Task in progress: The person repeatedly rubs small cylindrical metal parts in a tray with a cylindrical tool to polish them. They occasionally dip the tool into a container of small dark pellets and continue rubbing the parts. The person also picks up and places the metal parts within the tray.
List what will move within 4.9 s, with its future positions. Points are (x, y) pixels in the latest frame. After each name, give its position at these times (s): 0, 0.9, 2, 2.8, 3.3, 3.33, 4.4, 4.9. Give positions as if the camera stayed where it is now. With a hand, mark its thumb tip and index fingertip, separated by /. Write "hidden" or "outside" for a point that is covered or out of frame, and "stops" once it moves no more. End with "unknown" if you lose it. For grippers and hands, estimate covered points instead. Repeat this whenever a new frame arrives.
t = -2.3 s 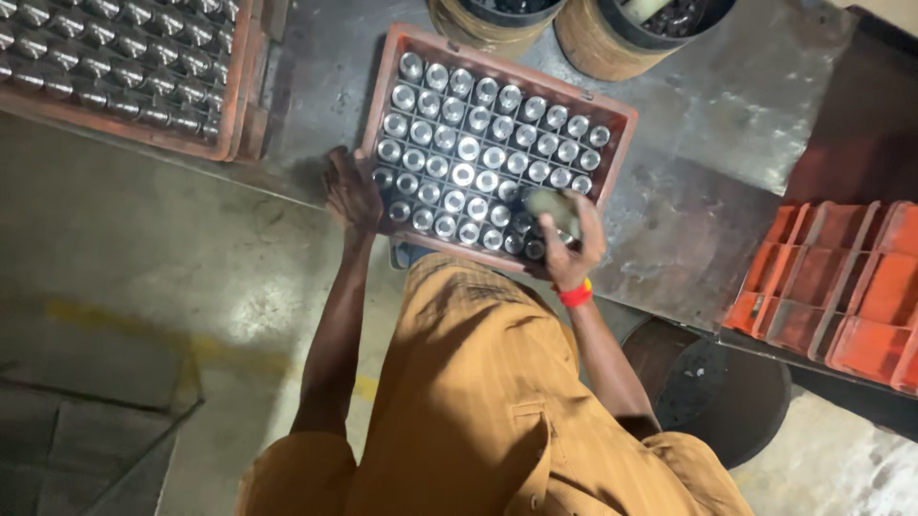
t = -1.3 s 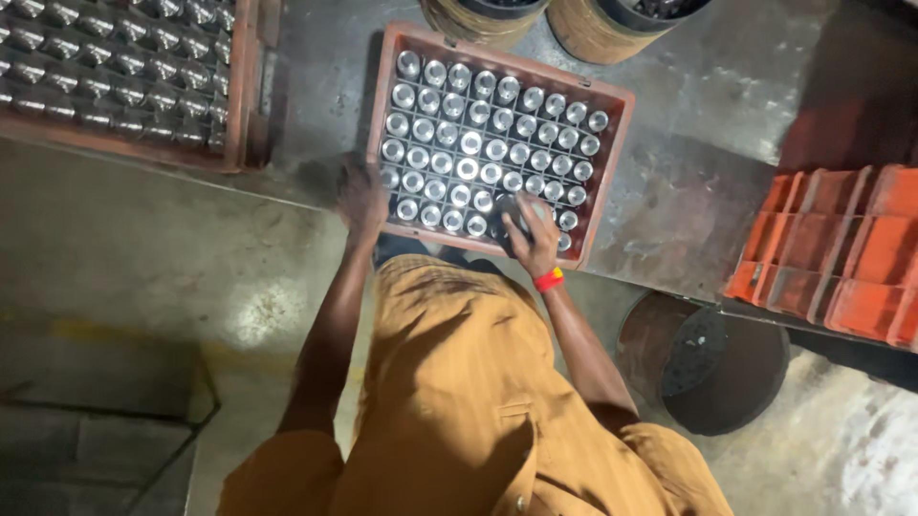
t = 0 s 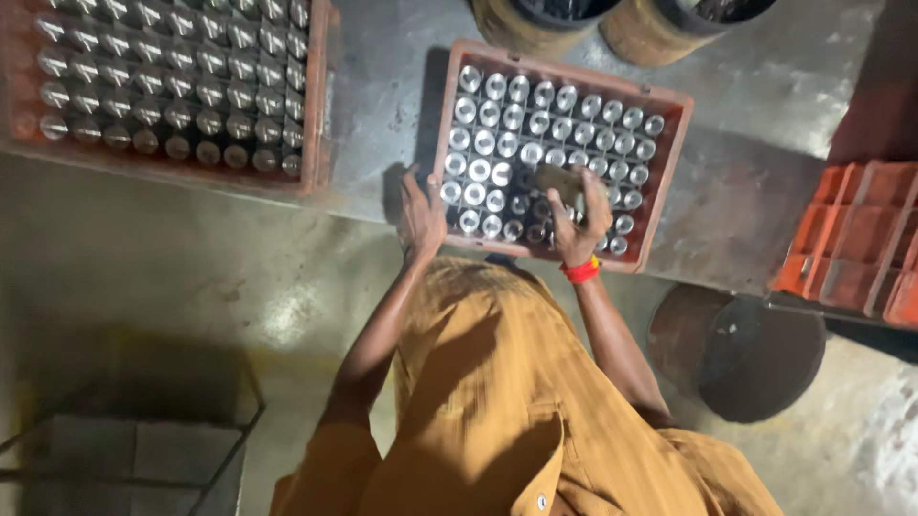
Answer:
pale cylindrical polishing tool: (559, 181) (594, 142) (598, 84) (519, 78) (534, 116) (533, 116) (526, 176) (528, 153)
left hand: (432, 179)/(417, 169) (424, 177)/(409, 167) (423, 177)/(409, 168) (436, 177)/(422, 167) (440, 180)/(429, 170) stops
right hand: (546, 195)/(571, 177) (577, 148)/(608, 122) (578, 84)/(616, 54) (497, 81)/(511, 51) (522, 117)/(543, 82) (525, 117)/(550, 83) (520, 178)/(538, 152) (519, 160)/(549, 134)

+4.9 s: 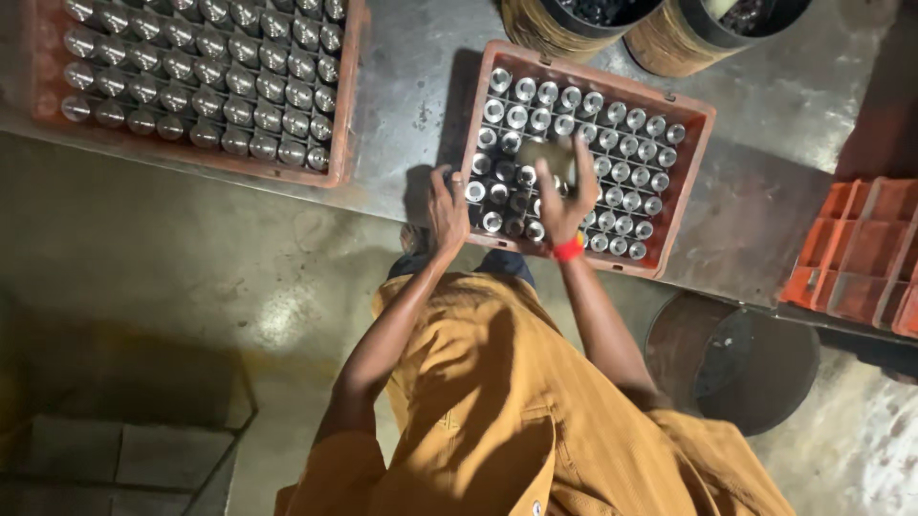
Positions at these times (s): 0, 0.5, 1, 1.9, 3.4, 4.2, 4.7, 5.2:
pale cylindrical polishing tool: (549, 156) (541, 204) (530, 231) (518, 155) (520, 100) (563, 118) outside outside
left hand: (458, 171)/(449, 165) (457, 172)/(450, 166) (453, 171)/(450, 168) (459, 169)/(455, 165) (462, 180)/(451, 168) (452, 192)/(441, 180) (420, 174)/(389, 170) (423, 175)/(397, 168)
right hand: (540, 163)/(571, 138) (536, 211)/(561, 187) (525, 237)/(538, 212) (504, 152)/(520, 125) (512, 96)/(531, 65) (549, 124)/(579, 96) outside (556, 91)/(557, 78)

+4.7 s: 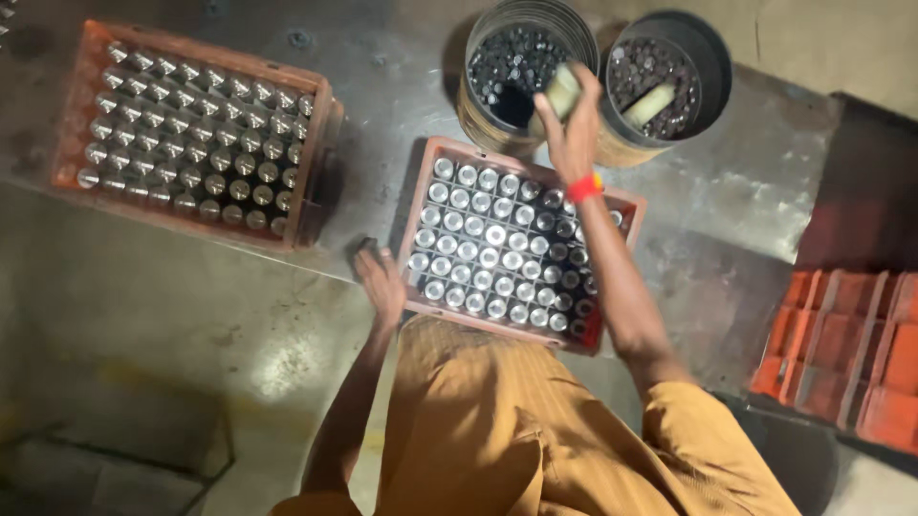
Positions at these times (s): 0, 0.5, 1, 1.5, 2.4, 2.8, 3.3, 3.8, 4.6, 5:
pale cylindrical polishing tool: (559, 95) (527, 99) stops
small shiny metal cylinder: (466, 175) (466, 175) (466, 175) (472, 177) (488, 184) (469, 174) stops
small shiny metal cylinder: (459, 199) (459, 199) hidden hidden hidden (467, 198) (506, 202) (464, 197) stops
small shiny metal cylinder: (452, 222) (452, 222) (452, 222) (452, 222) (452, 222) (452, 222) (452, 222) (452, 222) (497, 238) (482, 231)
left hand: (386, 241)/(363, 236) (390, 242)/(369, 235) (450, 179)/(445, 153) (467, 175)/(451, 143) (463, 186)/(452, 160) (449, 201)/(442, 177) (429, 170)/(435, 167) (441, 229)/(455, 198) (436, 205)/(452, 217) (434, 249)/(447, 224)
right hand: (539, 97)/(574, 63) (505, 176)/(506, 165) (470, 193)/(479, 173) (467, 180)/(480, 164) (479, 185)/(494, 168) (465, 201)/(469, 187) (541, 181)/(530, 167) (478, 221)/(480, 198) (484, 234)/(489, 225) (468, 254)/(468, 229)

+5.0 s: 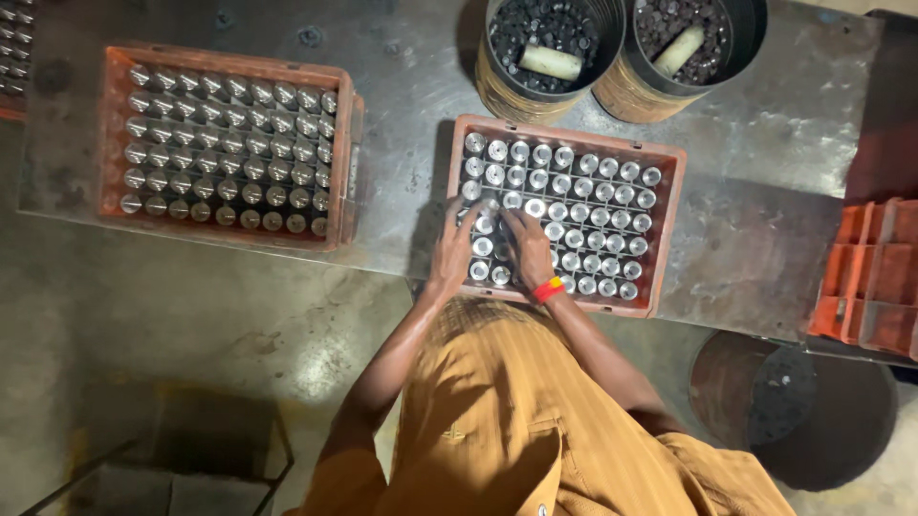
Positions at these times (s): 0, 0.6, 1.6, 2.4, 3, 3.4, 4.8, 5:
small shiny metal cylinder: (517, 207) (489, 199) stops
small shiny metal cylinder: (491, 212) (511, 225) (486, 222) stops
small shiny metal cylinder: hidden hidden hidden hidden hidden hidden (561, 280) (588, 262)
left hand: (467, 231)/(477, 204) (461, 218)/(449, 204) (469, 247)/(461, 226) (463, 273)/(477, 250) (480, 267)/(496, 260) (486, 271)/(483, 252) (521, 272)/(517, 261) (518, 236)/(524, 239)
right hand: (503, 232)/(501, 207) (525, 214)/(525, 203) (484, 253)/(487, 248) (504, 266)/(504, 249) (511, 286)/(501, 269) (535, 276)/(533, 265) (569, 280)/(579, 260) (577, 264)/(583, 251)

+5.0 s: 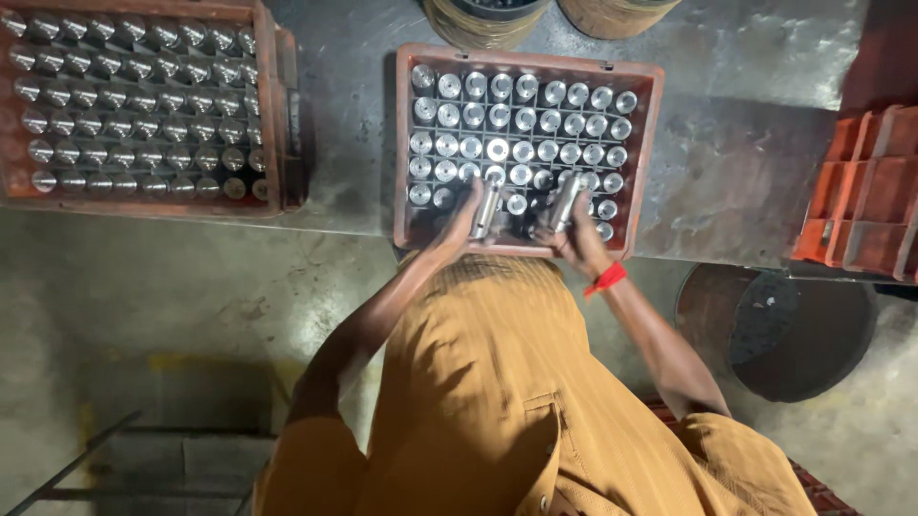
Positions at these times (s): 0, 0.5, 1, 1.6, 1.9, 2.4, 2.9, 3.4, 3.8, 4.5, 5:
small shiny metal cylinder: (486, 209) (494, 225) hidden hidden hidden (480, 228) (480, 228) (480, 228) hidden hidden hidden
small shiny metal cylinder: (564, 204) (516, 226) hidden hidden hidden hidden hidden hidden hidden hidden hidden
small shiny metal cylinder: hidden hidden hidden hidden hidden (575, 231) (586, 217) (568, 233) (551, 233) hidden hidden
small shiny metal cylinder: hidden hidden hidden hidden hidden (598, 234) (643, 229) (598, 234) (601, 234) stops
small shiny metal cylinder: hidden hidden hidden hidden hidden hidden hidden hidden hidden (494, 200) (519, 215)
left hand: (488, 181)/(496, 183) (482, 232)/(505, 216) (529, 223)/(528, 222) (523, 239)/(519, 216) (532, 226)/(545, 208) (572, 226)/(573, 221) (595, 200)/(593, 194) (561, 243)/(578, 223) (495, 214)/(497, 200) (487, 200)/(470, 185) (479, 217)/(474, 191)
right hand: (552, 207)/(558, 192) (550, 223)/(544, 210) (552, 236)/(557, 214) (571, 238)/(559, 218) (579, 226)/(570, 213) (592, 240)/(595, 223) (670, 201)/(646, 194) (594, 251)/(592, 228) (571, 248)/(572, 232) (494, 209)/(498, 199) (509, 216)/(520, 200)

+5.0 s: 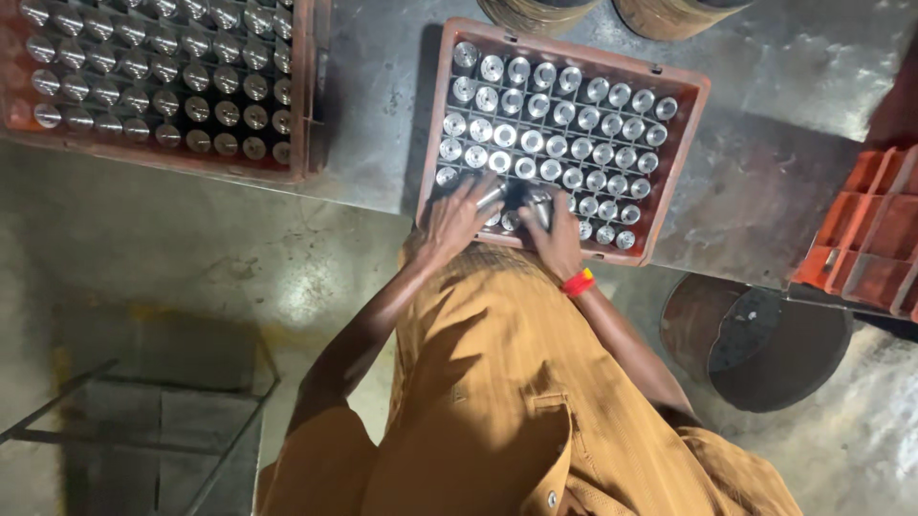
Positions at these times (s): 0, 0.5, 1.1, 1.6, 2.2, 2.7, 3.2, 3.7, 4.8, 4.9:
small shiny metal cylinder: (541, 209) (517, 194) stops
small shiny metal cylinder: (525, 168) (523, 166) (555, 172) hidden hidden (526, 164) stops
small shiny metal cylinder: (532, 142) (532, 142) (532, 142) (530, 141) (561, 157) (538, 138) (528, 141) stops
small shiny metal cylinder: hidden hidden (537, 107) (537, 107) (537, 107) (537, 107) (541, 111) (550, 126) (538, 108) (538, 108)
small shiny metal cylinder: hidden hidden (544, 74) (544, 74) (544, 74) (544, 74) (544, 74) (544, 74) (648, 54) (652, 47)
left hand: (495, 205)/(493, 178) (505, 171)/(492, 151) (504, 167)/(485, 141) (508, 149)/(497, 126) (516, 131)/(506, 117) (501, 134)/(509, 114) (531, 116)/(516, 93) (507, 123)/(490, 95) (530, 66)/(510, 53) (508, 33)/(508, 26)
right hand: (526, 208)/(538, 193) (518, 173)/(526, 161) (554, 162)/(545, 168) (528, 151)/(536, 140) (560, 137)/(565, 129) (547, 135)/(552, 126) (534, 114)/(543, 106) (529, 127)/(554, 102) (618, 35)/(626, 29) (615, 33)/(627, 24)

